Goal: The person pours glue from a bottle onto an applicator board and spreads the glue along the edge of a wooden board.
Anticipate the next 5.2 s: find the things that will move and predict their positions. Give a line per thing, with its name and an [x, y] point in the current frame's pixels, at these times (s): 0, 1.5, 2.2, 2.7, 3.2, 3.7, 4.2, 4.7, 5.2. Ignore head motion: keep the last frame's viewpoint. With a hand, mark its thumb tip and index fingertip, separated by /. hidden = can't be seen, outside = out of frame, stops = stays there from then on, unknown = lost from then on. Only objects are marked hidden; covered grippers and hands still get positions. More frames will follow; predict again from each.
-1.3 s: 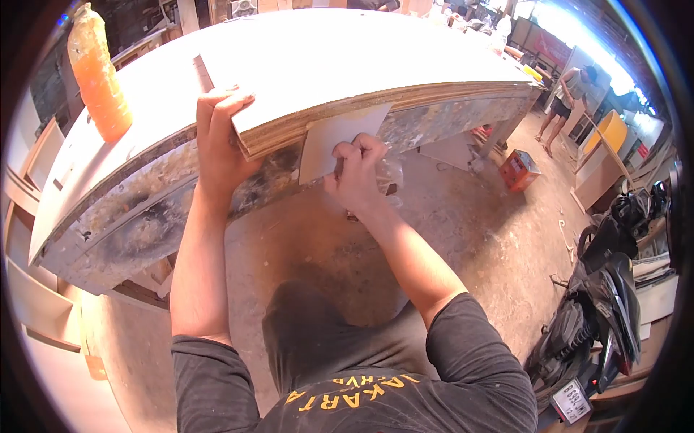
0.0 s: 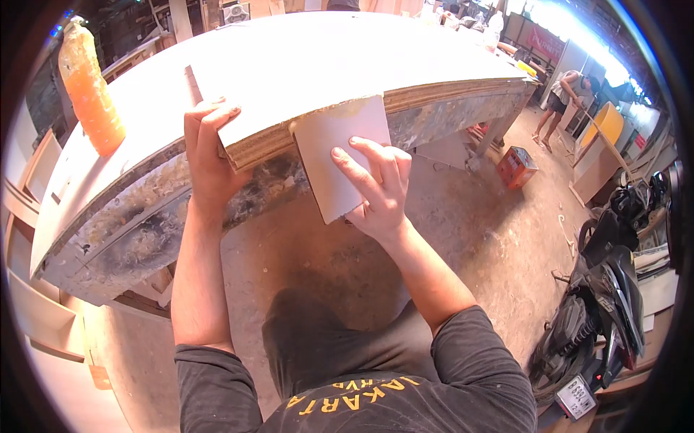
square white glue applicator board: [342, 155] [417, 172] [293, 172] [293, 183] [291, 192] [296, 203] [292, 194] [291, 201] [316, 231]
right hand: [340, 183]/[338, 154] [405, 208]/[416, 168] [306, 203]/[273, 174] [309, 214]/[274, 184] [310, 222]/[274, 188] [310, 233]/[280, 200] [313, 230]/[279, 196] [311, 239]/[277, 205] [329, 264]/[320, 238]

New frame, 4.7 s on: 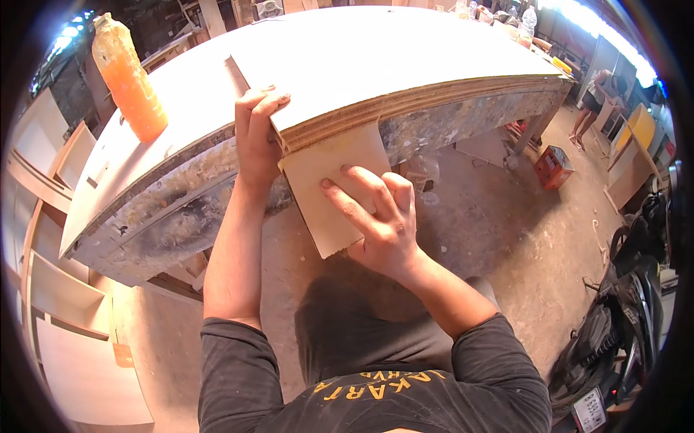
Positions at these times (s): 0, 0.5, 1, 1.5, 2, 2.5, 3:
square white glue applicator board: [339, 186] [364, 216] [400, 144] [397, 144] [503, 168] [438, 128] [439, 137]
left hand: [300, 116]/[282, 98] [305, 120]/[283, 96] [317, 126]/[285, 95] [314, 127]/[286, 95] [316, 124]/[286, 94] [311, 124]/[286, 97] [310, 124]/[285, 97]
right hand: [357, 225]/[327, 189] [374, 249]/[369, 222] [391, 175]/[397, 141] [389, 179]/[394, 145] [481, 183]/[493, 156] [441, 153]/[438, 123] [440, 159]/[438, 131]

